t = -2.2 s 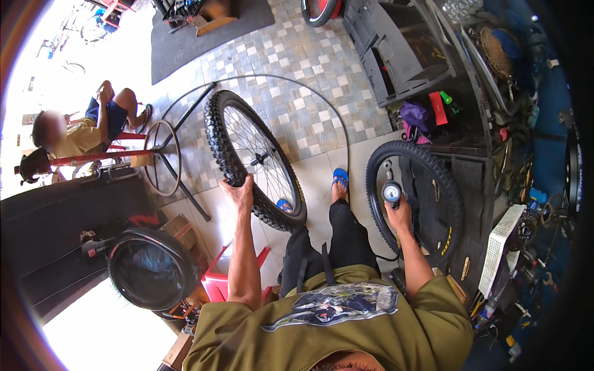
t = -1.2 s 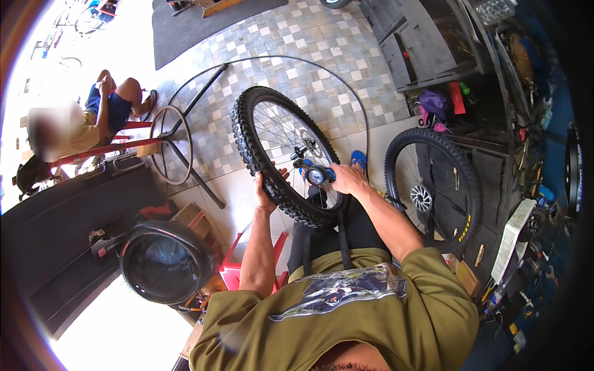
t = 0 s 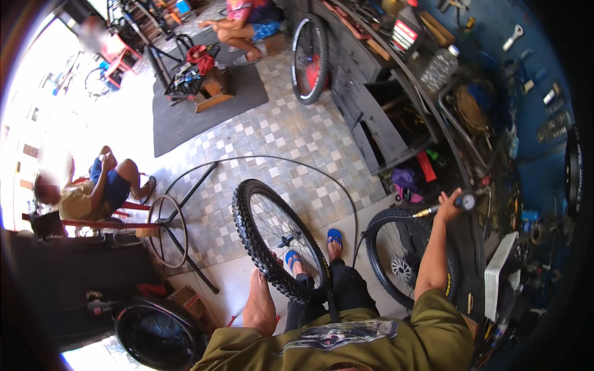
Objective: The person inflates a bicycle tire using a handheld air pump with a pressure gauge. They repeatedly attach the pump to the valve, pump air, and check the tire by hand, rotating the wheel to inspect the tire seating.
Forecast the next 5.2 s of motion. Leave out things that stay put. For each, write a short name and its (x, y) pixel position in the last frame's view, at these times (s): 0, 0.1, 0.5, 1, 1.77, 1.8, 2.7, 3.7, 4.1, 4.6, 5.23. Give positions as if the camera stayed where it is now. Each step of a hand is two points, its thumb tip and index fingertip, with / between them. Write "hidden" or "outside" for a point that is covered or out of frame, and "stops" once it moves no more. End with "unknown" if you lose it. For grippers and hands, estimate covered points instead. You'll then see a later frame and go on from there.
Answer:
bicycle wheel with knobby black tire: (280, 241) (282, 242) (271, 245) (289, 236) (311, 234) stops
left hand: (264, 248)/(269, 251) (265, 250)/(270, 252) (269, 254)/(273, 256) (286, 250)/(290, 247) (331, 240)/(333, 244) (332, 239)/(335, 244) (335, 233)/(339, 239) (329, 238)/(334, 241) (331, 240)/(336, 242) (329, 242)/(334, 244) (331, 241)/(333, 246)
right hand: (463, 189)/(466, 198) (461, 190)/(464, 197) (366, 228)/(374, 224) (285, 245)/(287, 247) (314, 230)/(330, 203) (317, 230)/(332, 203) (323, 224)/(337, 199) (319, 230)/(334, 203) stops

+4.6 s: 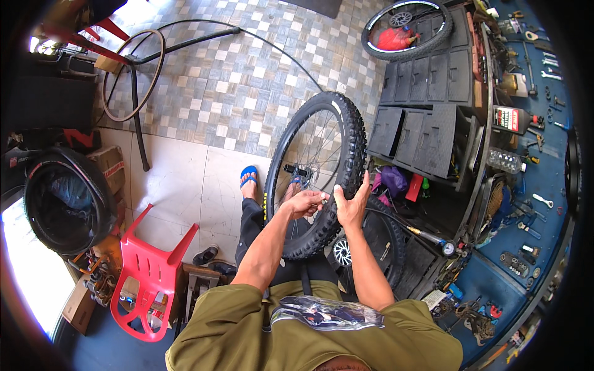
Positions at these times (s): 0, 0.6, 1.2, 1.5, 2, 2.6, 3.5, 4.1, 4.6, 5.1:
bicycle wheel with knobby black tire: (315, 174) (314, 173) (312, 173) (311, 173) (311, 174) (303, 170) stops
left hand: (325, 195)/(326, 200) (326, 196)/(325, 201) (321, 195)/(322, 197) (318, 194)/(318, 198) (303, 189)/(305, 195) (303, 205)/(300, 186) (311, 201)/(298, 183) stops
right hand: (336, 188)/(368, 171) (336, 188)/(366, 171) (333, 188)/(364, 172) (328, 188)/(360, 171) (309, 183)/(344, 163) (298, 171)/(334, 149) stops

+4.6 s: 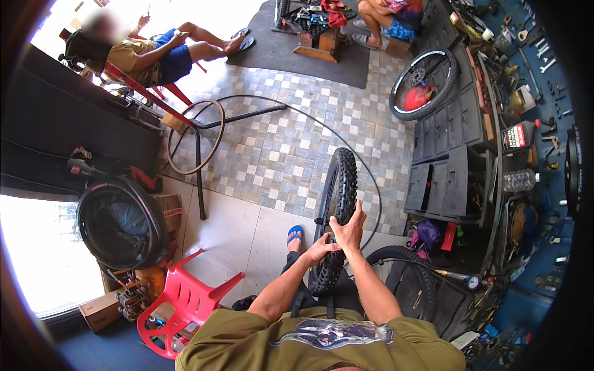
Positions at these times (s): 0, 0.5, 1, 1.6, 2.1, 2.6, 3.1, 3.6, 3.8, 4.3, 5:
left hand: (339, 246)/(333, 233) (340, 246)/(334, 234) (340, 247)/(335, 234) (341, 248)/(336, 237) (341, 252)/(334, 240) (337, 254)/(333, 244) (340, 258)/(329, 234) (343, 260)/(325, 242) (344, 256)/(326, 240) (351, 257)/(331, 239) (358, 257)/(340, 240)
right hand: (333, 219)/(360, 201) (333, 219)/(360, 201) (334, 219)/(361, 200) (335, 221)/(346, 213) (341, 232)/(337, 232) (334, 243)/(330, 240) (334, 243)/(329, 239) (330, 243)/(328, 237) (331, 241)/(328, 236) (337, 241)/(333, 239) (346, 242)/(342, 240)

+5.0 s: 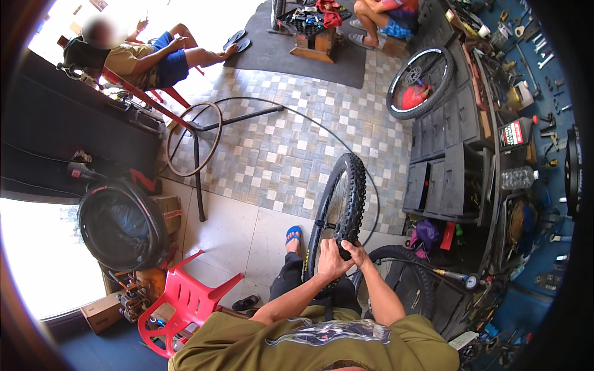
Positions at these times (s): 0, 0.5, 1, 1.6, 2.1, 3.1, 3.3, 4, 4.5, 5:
bicycle wheel with knobby black tire: (335, 224) (337, 224) (337, 225) (336, 224) (337, 223) (326, 211) (306, 212) stops
left hand: (354, 257)/(337, 240) (357, 257)/(339, 240) (356, 258)/(339, 240) (356, 256)/(339, 240) (356, 255)/(339, 240) (330, 231)/(312, 224) (313, 218)/(295, 214) (306, 220)/(285, 213) stops
right hand: (343, 242)/(338, 240) (346, 241)/(341, 241) (345, 241)/(340, 240) (346, 240)/(341, 240) (345, 239)/(341, 240) (321, 207)/(321, 208) (297, 198)/(302, 201) (288, 198)/(296, 202) stops

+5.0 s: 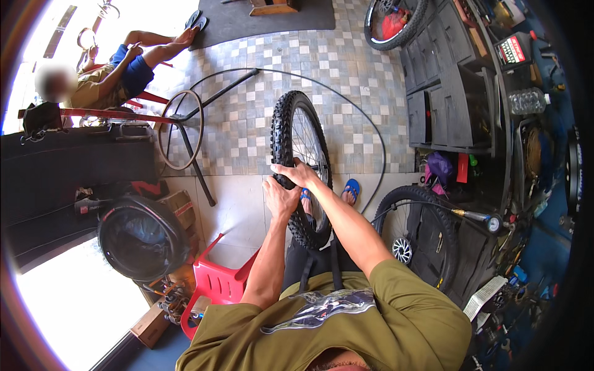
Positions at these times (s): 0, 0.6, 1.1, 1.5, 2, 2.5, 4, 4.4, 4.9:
left hand: (300, 184)/(277, 182) (301, 184)/(278, 182) (303, 182)/(278, 181) (302, 183)/(279, 181) (299, 187)/(278, 185) (293, 197)/(271, 194) (292, 207)/(272, 203) stops
right hand: (274, 168)/(291, 166) (275, 167)/(291, 166) (276, 166)/(292, 165) (276, 166)/(286, 166) (308, 158)/(303, 164) (292, 178)/(287, 181) (290, 184)/(285, 189) stops

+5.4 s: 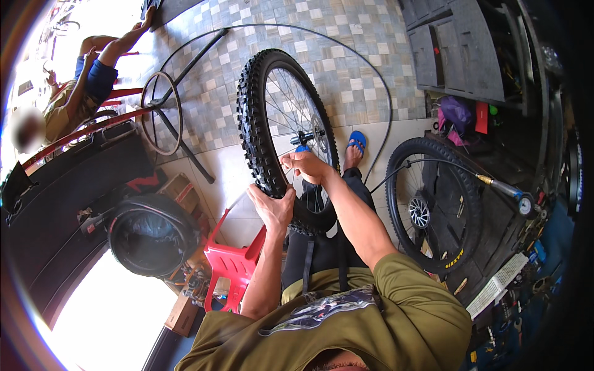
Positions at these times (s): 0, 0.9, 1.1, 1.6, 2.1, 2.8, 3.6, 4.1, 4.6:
bicycle wheel with knobby black tire: (289, 142) (292, 142) (293, 143) (295, 149) (281, 149) (282, 152) (290, 151) (321, 141) (328, 132)
left hand: (287, 187)/(261, 187) (293, 189)/(269, 189) (294, 189)/(270, 190) (301, 199)/(273, 201) (255, 220)/(243, 196) (258, 168)/(235, 172) (252, 161)/(235, 152) (300, 127)/(261, 105) (315, 102)/(272, 88)
right hand: (282, 158)/(277, 164) (285, 159)/(282, 170) (285, 158)/(283, 170) (288, 166)/(290, 174) (270, 240)/(266, 225) (283, 170)/(282, 167) (306, 170)/(303, 168) (509, 257)/(510, 258) (497, 259)/(501, 258)

